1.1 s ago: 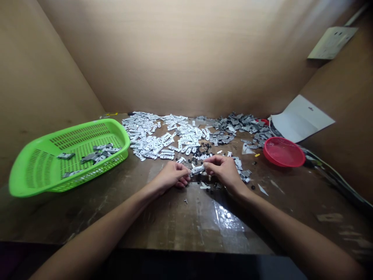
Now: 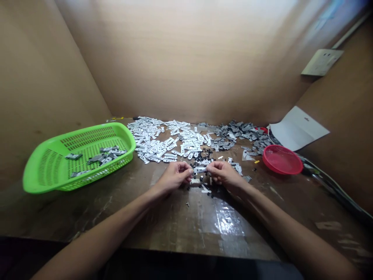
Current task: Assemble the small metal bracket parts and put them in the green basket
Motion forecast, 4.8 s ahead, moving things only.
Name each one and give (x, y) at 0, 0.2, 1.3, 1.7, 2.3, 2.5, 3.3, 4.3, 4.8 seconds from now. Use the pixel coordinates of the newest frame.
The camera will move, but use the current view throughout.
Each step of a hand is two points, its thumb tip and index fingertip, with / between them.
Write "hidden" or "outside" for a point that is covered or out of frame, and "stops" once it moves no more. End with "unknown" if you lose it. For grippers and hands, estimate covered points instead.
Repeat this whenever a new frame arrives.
white metal bracket plate: (199, 169) (199, 168) (212, 172) (212, 172) (212, 172) (212, 172) (210, 173) (200, 173) (200, 173)
dark gray metal bracket piece: hidden hidden (207, 158) (193, 165) (202, 166) (215, 160) hidden hidden hidden
left hand: (196, 171)/(193, 175) (195, 170)/(192, 175) (186, 157)/(187, 158) (198, 174)/(196, 175) (200, 170)/(197, 173) (196, 168)/(195, 173) (198, 172)/(194, 175) (197, 175)/(194, 180) (197, 175)/(194, 179)
right hand: (208, 168)/(210, 172) (206, 167)/(208, 172) (213, 163)/(211, 159) (202, 176)/(199, 164) (208, 165)/(208, 164) (218, 161)/(216, 160) (213, 168)/(212, 166) (208, 175)/(206, 174) (209, 175)/(207, 172)

